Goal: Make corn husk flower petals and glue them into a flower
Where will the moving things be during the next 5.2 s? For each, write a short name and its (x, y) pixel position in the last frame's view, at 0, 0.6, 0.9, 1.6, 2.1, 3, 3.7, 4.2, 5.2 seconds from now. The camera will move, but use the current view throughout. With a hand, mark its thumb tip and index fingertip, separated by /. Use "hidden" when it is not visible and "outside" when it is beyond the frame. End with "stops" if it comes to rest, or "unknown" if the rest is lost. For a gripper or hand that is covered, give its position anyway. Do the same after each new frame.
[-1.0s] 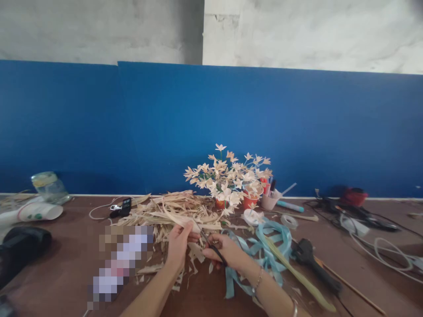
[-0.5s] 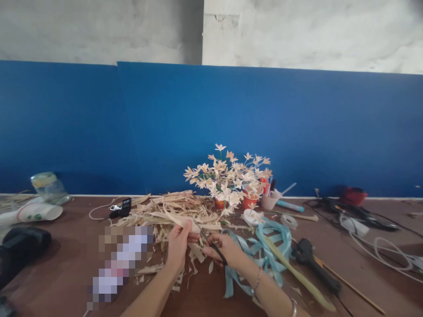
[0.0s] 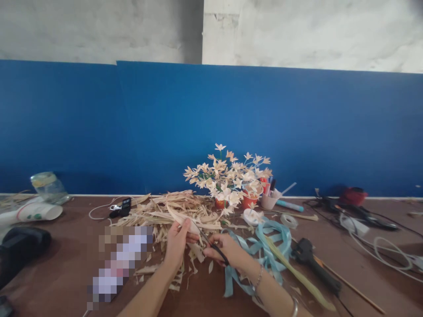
black-handled scissors: (213, 247) (215, 249) (217, 250) (220, 252) (219, 252) (218, 249) (216, 249) (216, 249) (216, 236)
left hand: (191, 219)/(189, 223) (194, 220)/(193, 224) (195, 221)/(194, 226) (192, 219)/(191, 229) (193, 219)/(191, 231) (191, 220)/(188, 227) (191, 219)/(189, 226) (192, 220)/(190, 227) (200, 225)/(198, 234)
right hand: (203, 254)/(209, 251) (207, 257)/(214, 256) (209, 259)/(215, 256) (212, 263)/(216, 257) (210, 262)/(215, 258) (210, 259)/(214, 254) (207, 255)/(211, 251) (206, 256)/(211, 251) (205, 240)/(212, 232)

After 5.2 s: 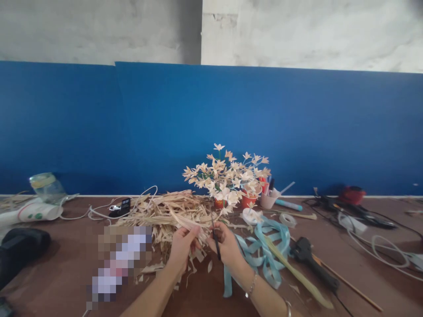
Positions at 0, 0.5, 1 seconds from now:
black-handled scissors: (215, 236) (215, 237) (219, 249)
pale corn husk piece: (186, 224) (188, 225) (176, 218)
left hand: (199, 225)/(198, 233) (201, 227)/(200, 234) (187, 218)/(183, 232)
right hand: (204, 240)/(211, 232) (204, 239)/(210, 231) (221, 261)/(214, 250)

